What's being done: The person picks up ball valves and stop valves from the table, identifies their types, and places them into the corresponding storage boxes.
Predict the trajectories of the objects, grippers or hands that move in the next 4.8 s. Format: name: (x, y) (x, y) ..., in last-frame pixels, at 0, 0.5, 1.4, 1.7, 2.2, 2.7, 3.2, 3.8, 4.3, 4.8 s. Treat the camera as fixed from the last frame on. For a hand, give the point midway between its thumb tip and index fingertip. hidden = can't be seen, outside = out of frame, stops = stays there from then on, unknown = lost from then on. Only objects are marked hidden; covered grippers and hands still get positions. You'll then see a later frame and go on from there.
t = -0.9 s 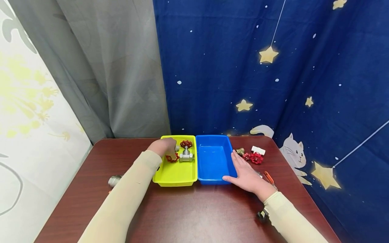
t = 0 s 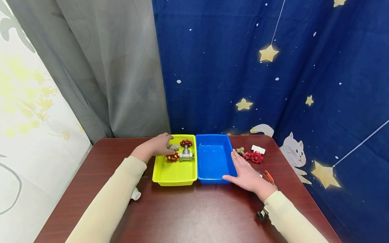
left hand: (170, 147) (160, 153) (161, 164) stops

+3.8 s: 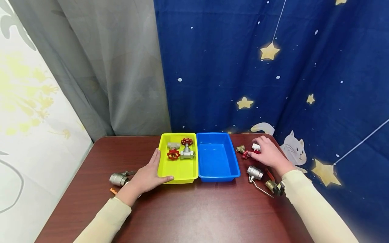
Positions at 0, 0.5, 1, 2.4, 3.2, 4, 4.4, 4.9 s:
white stop valve with red handwheel: (257, 150) (256, 151) (256, 150) (255, 150) (257, 148) (246, 145) (240, 145) (230, 146)
right hand: (248, 148) (251, 149) (250, 150) (251, 152) (253, 150) (240, 146) (233, 145) (224, 146)

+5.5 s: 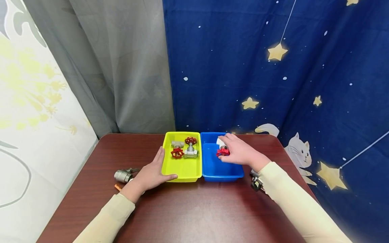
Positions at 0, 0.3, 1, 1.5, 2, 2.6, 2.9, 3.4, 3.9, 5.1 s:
white stop valve with red handwheel: (222, 148) (216, 149) (204, 151) (196, 154) (190, 157) (188, 160) (189, 162) (189, 163) (190, 165) (191, 167)
right hand: (215, 148) (209, 149) (196, 151) (190, 153) (183, 156) (180, 159) (180, 159) (180, 161) (183, 167) (183, 171)

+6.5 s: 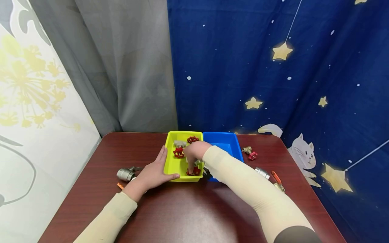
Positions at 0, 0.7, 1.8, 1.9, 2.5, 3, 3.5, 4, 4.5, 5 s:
right hand: (185, 168) (186, 155) (224, 140) (227, 140) (238, 143) (243, 150) (244, 153) stops

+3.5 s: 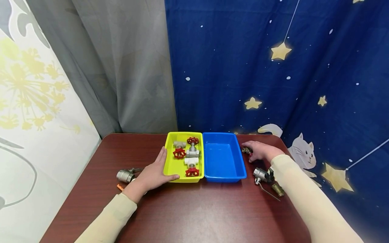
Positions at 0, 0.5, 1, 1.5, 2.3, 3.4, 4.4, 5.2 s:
brass stop valve with red handwheel: (247, 151) (247, 151) (247, 151) (247, 151) (247, 151) (249, 144) (243, 141) (227, 141)
right hand: (243, 153) (243, 155) (242, 155) (241, 155) (243, 156) (243, 146) (236, 142) (219, 142)

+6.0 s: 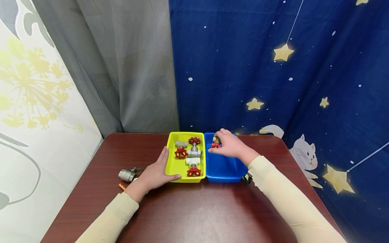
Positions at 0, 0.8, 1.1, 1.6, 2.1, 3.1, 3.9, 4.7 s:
brass stop valve with red handwheel: (216, 142) (204, 145) (199, 148) (192, 150) (186, 152) (180, 153) (178, 154) (178, 159)
right hand: (208, 145) (196, 148) (191, 149) (184, 152) (179, 155) (173, 156) (171, 160) (171, 164)

